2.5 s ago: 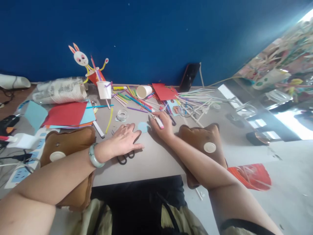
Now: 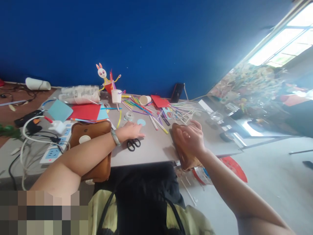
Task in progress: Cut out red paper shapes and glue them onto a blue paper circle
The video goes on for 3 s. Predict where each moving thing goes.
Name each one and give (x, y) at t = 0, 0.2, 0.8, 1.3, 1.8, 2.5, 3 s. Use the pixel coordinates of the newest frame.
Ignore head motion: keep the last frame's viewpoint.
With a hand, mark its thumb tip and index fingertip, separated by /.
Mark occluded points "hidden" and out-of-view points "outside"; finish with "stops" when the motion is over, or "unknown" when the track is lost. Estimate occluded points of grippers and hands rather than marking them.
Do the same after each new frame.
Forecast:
red paper sheet with cut edges: (160, 101) (160, 101) (160, 101) (160, 101) (160, 101) (158, 99) (144, 114)
left hand: (145, 135)/(139, 130) (145, 134)/(139, 129) (144, 134)/(138, 129) (144, 134)/(138, 129) (144, 131)/(139, 127) (146, 128)/(142, 123) unknown
right hand: (179, 129)/(180, 134) (181, 144)/(183, 149) outside/(188, 220) (169, 186)/(167, 178) (172, 111)/(171, 111) (163, 101)/(162, 103) (149, 128)/(147, 127)

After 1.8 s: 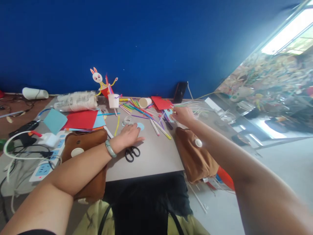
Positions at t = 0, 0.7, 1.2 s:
red paper sheet with cut edges: (162, 103) (159, 100) (142, 119)
right hand: (174, 113)/(173, 114) (164, 103)/(163, 105) (148, 136)/(146, 135)

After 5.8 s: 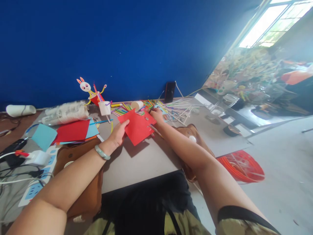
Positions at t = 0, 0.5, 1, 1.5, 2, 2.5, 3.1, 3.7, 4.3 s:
black-handled scissors: (154, 108) (156, 115) (161, 111) stops
red paper sheet with cut edges: (137, 127) (136, 125) (136, 126) (136, 125) (136, 124) (136, 124) (135, 122) stops
left hand: (130, 120)/(132, 119) (135, 121)/(134, 120) (136, 123)/(134, 122) (135, 122)/(132, 120) (135, 121)/(132, 119) (138, 125)/(133, 121) (137, 123)/(132, 120) stops
right hand: (145, 108)/(151, 108) (147, 117)/(153, 116) (151, 119)/(156, 117) stops

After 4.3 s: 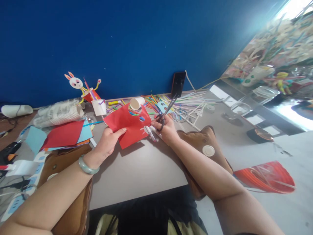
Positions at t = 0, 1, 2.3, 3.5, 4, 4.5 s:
black-handled scissors: (164, 114) (161, 114) (146, 128) (147, 126) (151, 126) (160, 114)
red paper sheet with cut edges: (128, 125) (125, 122) (122, 121) (123, 121) (122, 122) (120, 120)
left hand: (129, 127)/(126, 124) (126, 125)/(123, 122) (126, 124)/(123, 121) (126, 124)/(123, 121) (125, 124)/(122, 122) (121, 123)/(118, 121)
right hand: (151, 122)/(158, 119) (151, 119)/(155, 120) (141, 138)/(151, 136) (141, 135)/(153, 133) (144, 130)/(155, 130) (157, 120)/(160, 117)

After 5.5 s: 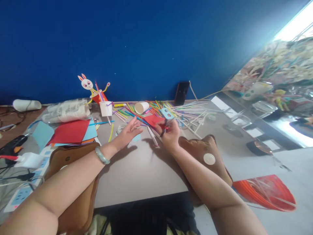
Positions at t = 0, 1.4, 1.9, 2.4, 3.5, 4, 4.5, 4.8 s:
black-handled scissors: (166, 125) (160, 126) (148, 133) (144, 138) stops
small red paper piece: hidden (144, 132) (129, 120) (130, 123) (133, 126) (130, 120) (131, 121) (134, 122)
left hand: (142, 128)/(140, 118) (143, 135)/(140, 137) (131, 121)/(129, 125) (135, 123)/(134, 126) (138, 126)/(139, 128) (133, 123)/(131, 124) (134, 123)/(133, 125) (136, 125)/(134, 128)
right hand: (157, 125)/(162, 124) (148, 130)/(155, 131) (142, 138)/(145, 140) (137, 144)/(146, 146) (137, 142)/(146, 146) (138, 145)/(145, 143) (137, 146)/(145, 147) (136, 146)/(146, 147)

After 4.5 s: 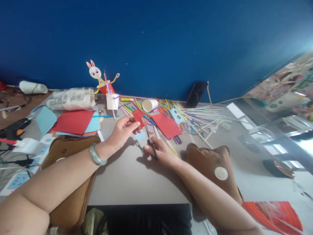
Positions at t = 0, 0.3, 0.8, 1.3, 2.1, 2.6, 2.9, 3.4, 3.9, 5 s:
black-handled scissors: (149, 138) (150, 138) (150, 138) (150, 138) (150, 138) (152, 137) (158, 139) (158, 141) (157, 141) (166, 131)
small red paper piece: (138, 118) (141, 120) (141, 121) (141, 122) (143, 126) (145, 129) (143, 124) (143, 126) (144, 131) (144, 134)
left hand: (142, 122)/(139, 123) (144, 125)/(140, 127) (144, 126)/(141, 128) (144, 125)/(140, 129) (144, 130)/(143, 132) (146, 132)/(144, 135) (143, 128)/(141, 128) (142, 129)/(140, 131) (142, 133)/(141, 136) (145, 138)/(144, 137)
right hand: (141, 147)/(150, 149) (141, 147)/(151, 149) (141, 146)/(152, 150) (141, 146)/(152, 150) (141, 147)/(152, 149) (143, 144)/(153, 148) (149, 145)/(159, 143) (151, 148)/(164, 145) (151, 150)/(164, 147) (153, 139)/(162, 138)

